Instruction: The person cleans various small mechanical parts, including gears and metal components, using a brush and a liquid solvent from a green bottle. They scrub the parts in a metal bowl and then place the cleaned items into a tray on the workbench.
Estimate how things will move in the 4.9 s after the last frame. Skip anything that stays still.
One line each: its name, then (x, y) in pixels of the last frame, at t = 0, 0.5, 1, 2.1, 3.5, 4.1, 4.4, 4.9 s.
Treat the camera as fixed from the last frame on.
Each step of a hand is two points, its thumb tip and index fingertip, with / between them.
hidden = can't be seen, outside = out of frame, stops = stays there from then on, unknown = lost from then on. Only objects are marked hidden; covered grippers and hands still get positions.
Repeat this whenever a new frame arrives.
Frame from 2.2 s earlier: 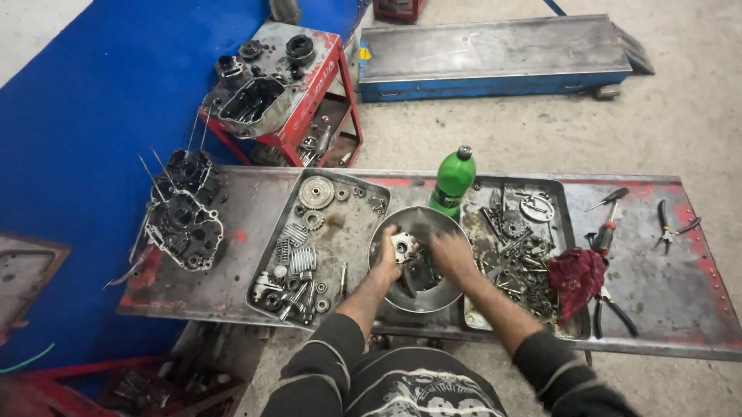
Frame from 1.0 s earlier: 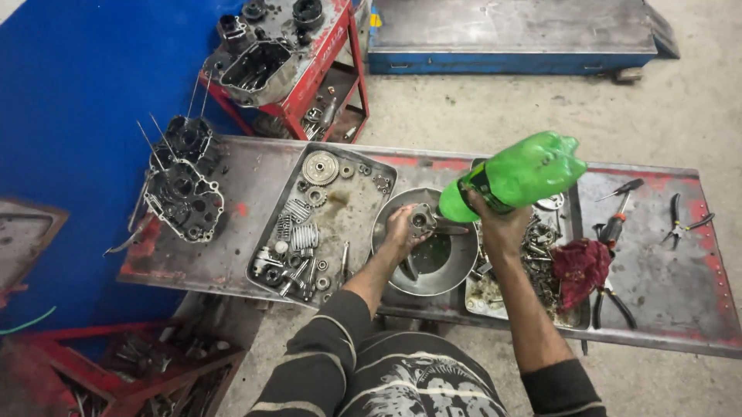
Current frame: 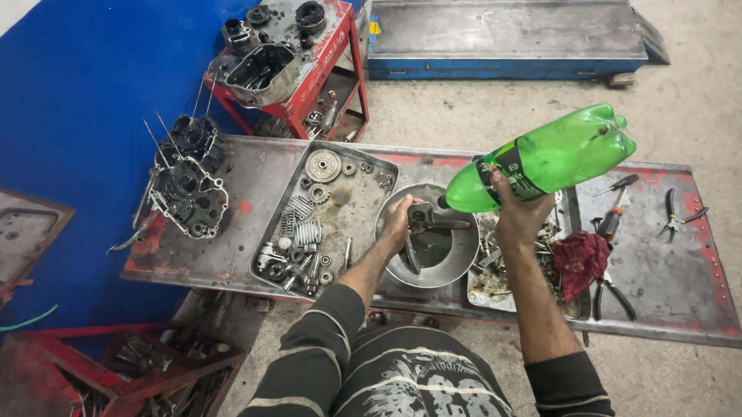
green plastic bottle: (539, 161) (543, 160) (545, 158) (562, 155) (577, 158) (584, 160) (580, 156) (573, 152)
left hand: (413, 193)/(425, 200) (411, 191)/(422, 195) (408, 189)/(421, 193) (414, 196)/(417, 192) (423, 191)/(409, 198) (435, 216)/(432, 201) (437, 220)/(437, 200) (404, 184)/(433, 195)
right hand: (495, 183)/(530, 167) (504, 184)/(539, 171) (503, 187)/(536, 177) (513, 176)/(546, 168) (522, 178)/(557, 171) (524, 188)/(560, 179) (520, 174)/(558, 165) (517, 178)/(553, 168)

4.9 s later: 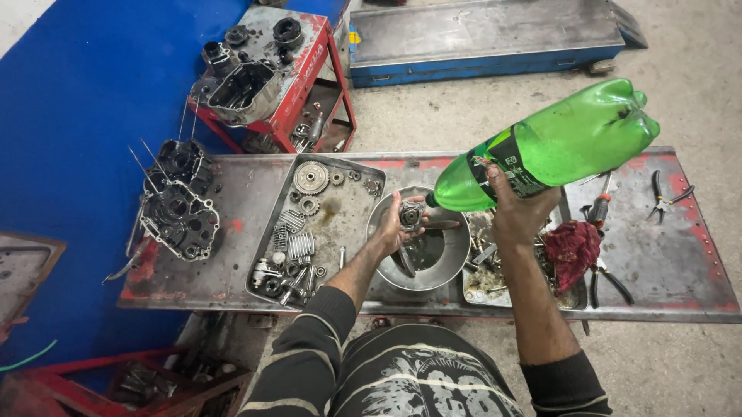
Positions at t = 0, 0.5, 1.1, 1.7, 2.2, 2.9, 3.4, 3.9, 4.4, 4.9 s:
green plastic bottle: (545, 147) (547, 151) (556, 159) (565, 157) (568, 160) (574, 160) (547, 170) (439, 164) (449, 154) (453, 154)
square silver metal cover: (410, 214) (408, 214) (403, 216) (404, 220) (402, 218) (404, 223) (415, 223) (418, 180) (424, 165) (434, 190)
left hand: (389, 190)/(420, 198) (389, 189)/(415, 195) (387, 193)/(408, 199) (400, 197)/(415, 205) (392, 194)/(412, 201) (405, 198)/(409, 202) (428, 205)/(418, 204) (438, 190)/(412, 163) (438, 183)/(421, 142) (442, 205)/(432, 167)
right hand: (495, 176)/(528, 164) (498, 184)/(529, 171) (503, 187)/(540, 172) (505, 190)/(541, 176) (514, 196)/(548, 180) (523, 184)/(559, 171) (536, 165)/(541, 175) (453, 148)/(439, 154) (459, 150)/(438, 151) (439, 195)/(443, 187)

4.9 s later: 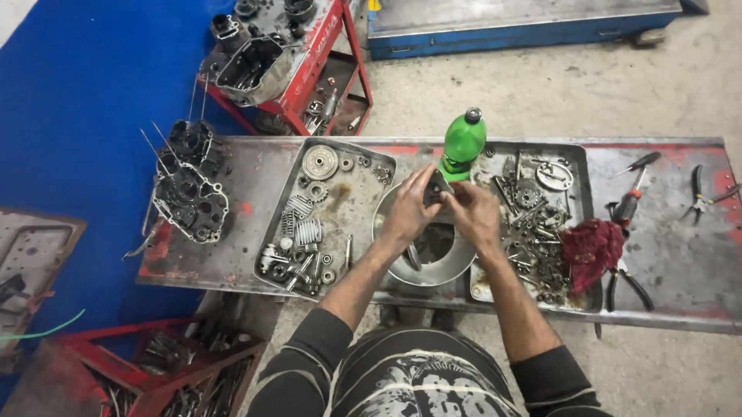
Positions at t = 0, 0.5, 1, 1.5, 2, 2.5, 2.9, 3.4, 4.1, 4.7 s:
square silver metal cover: (436, 189) (439, 182) (423, 223) (417, 225) (332, 252) (327, 244) stops
handful of small dark metal parts: hidden hidden hidden hidden hidden hidden hidden (525, 256) (508, 250) (496, 262)
left hand: (443, 205)/(435, 165) (417, 194)/(423, 180) (414, 222)/(416, 208) (403, 228)/(404, 211) (333, 256)/(324, 250) (477, 246)/(481, 237) (517, 271)/(514, 271) (525, 252)/(518, 251) (508, 248)/(508, 245) (506, 265)/(506, 261)
right hand: (442, 194)/(447, 185) (462, 188)/(458, 183) (432, 236)/(438, 237) (429, 235)/(432, 233) (394, 253)/(393, 245) (491, 244)/(491, 241) (559, 270)/(566, 266) (525, 259)/(534, 249) (525, 240)/(526, 236) (496, 222)/(496, 218)

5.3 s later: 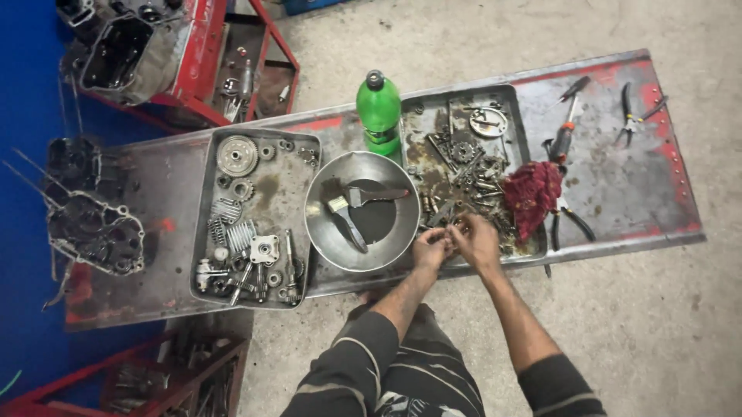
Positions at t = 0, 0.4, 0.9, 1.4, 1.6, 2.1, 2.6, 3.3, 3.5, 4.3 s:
brush with reddish-brown handle: (376, 195) (376, 195) (376, 195) (376, 195) (376, 195) (376, 195) (362, 195) (366, 209) (368, 206) (375, 191)
handful of small dark metal parts: (438, 237) (439, 239) (437, 242) (468, 248) (464, 243) (358, 230) (351, 233) (349, 220) stops
left hand: (450, 237)/(447, 231) (457, 238)/(450, 231) (455, 244)/(448, 235) (472, 255)/(475, 242) (472, 241)/(467, 237) (367, 232)/(363, 222) (363, 242)/(357, 225) (357, 230)/(350, 205) (359, 233)/(354, 209) (343, 206)/(342, 199)
right hand: (448, 228)/(456, 220) (482, 234)/(489, 230) (508, 242)/(509, 238) (478, 257)/(480, 243) (476, 243)/(478, 234) (375, 223)/(374, 216) (337, 201)/(350, 190) (337, 223)/(343, 207) (346, 221)/(347, 205) (344, 201)/(354, 187)

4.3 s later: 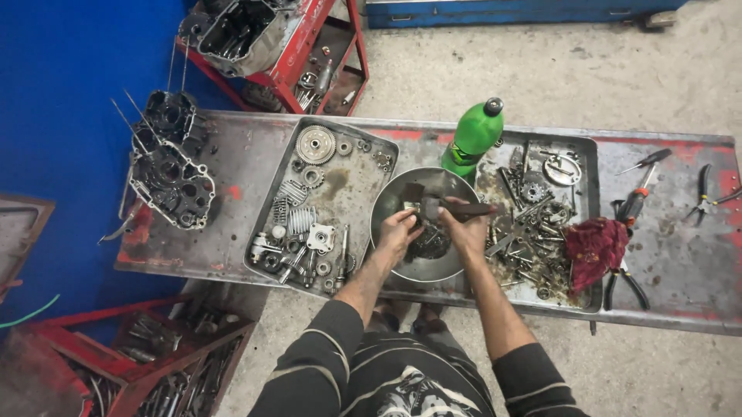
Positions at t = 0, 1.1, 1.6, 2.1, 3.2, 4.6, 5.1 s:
brush with reddish-brown handle: (457, 208) (443, 216) (442, 216) (455, 215) (443, 220) (450, 226) (452, 223)
handful of small dark metal parts: (415, 226) (424, 225) (420, 221) (415, 216) (432, 234) (414, 226) (413, 225)
left hand: (416, 215)/(414, 208) (423, 230)/(430, 222) (427, 228)/(429, 221) (416, 224)/(421, 200) (437, 248)/(441, 245) (418, 231)/(422, 215) (418, 234)/(421, 213)
right hand: (436, 211)/(445, 200) (443, 211)/(448, 209) (441, 221)/(443, 212) (435, 220)/(440, 209) (444, 222)/(445, 214) (433, 232)/(439, 217) (438, 232)/(447, 224)

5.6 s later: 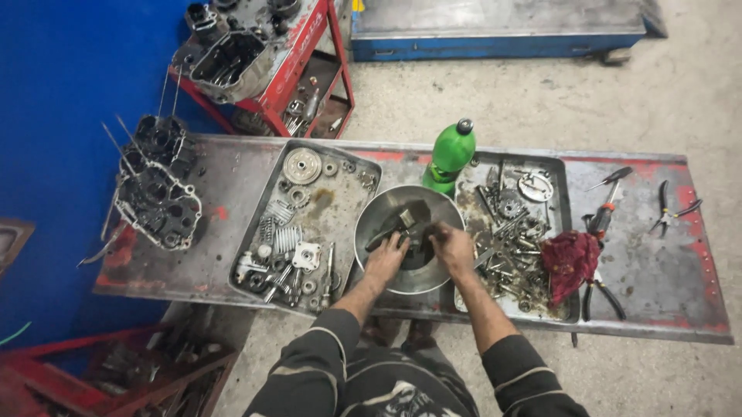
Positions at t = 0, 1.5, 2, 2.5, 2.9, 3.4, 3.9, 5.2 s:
green plastic bottle: (450, 158) (450, 158) (450, 158) (450, 158) (450, 158) (450, 158) (450, 158) (483, 196)
brush with reddish-brown handle: (430, 241) (425, 238) (435, 238) (450, 231) (451, 241) (449, 240) (460, 243) hidden
handful of small dark metal parts: (405, 242) (407, 250) (405, 246) (392, 255) (391, 250) (380, 257) (395, 251) (397, 243)
left hand: (398, 255)/(406, 242) (411, 235)/(395, 230) (401, 221)/(405, 228) (399, 244)/(400, 247) (396, 258)/(394, 245) (391, 251)/(397, 242) (401, 232)/(406, 236) (384, 221)/(399, 227)
right hand: (431, 236)/(434, 232) (415, 245)/(424, 245) (416, 237)/(424, 229) (441, 231)/(446, 231) (402, 266)/(406, 240) (406, 264)/(408, 258) (408, 249)/(410, 241) (444, 214)/(475, 188)

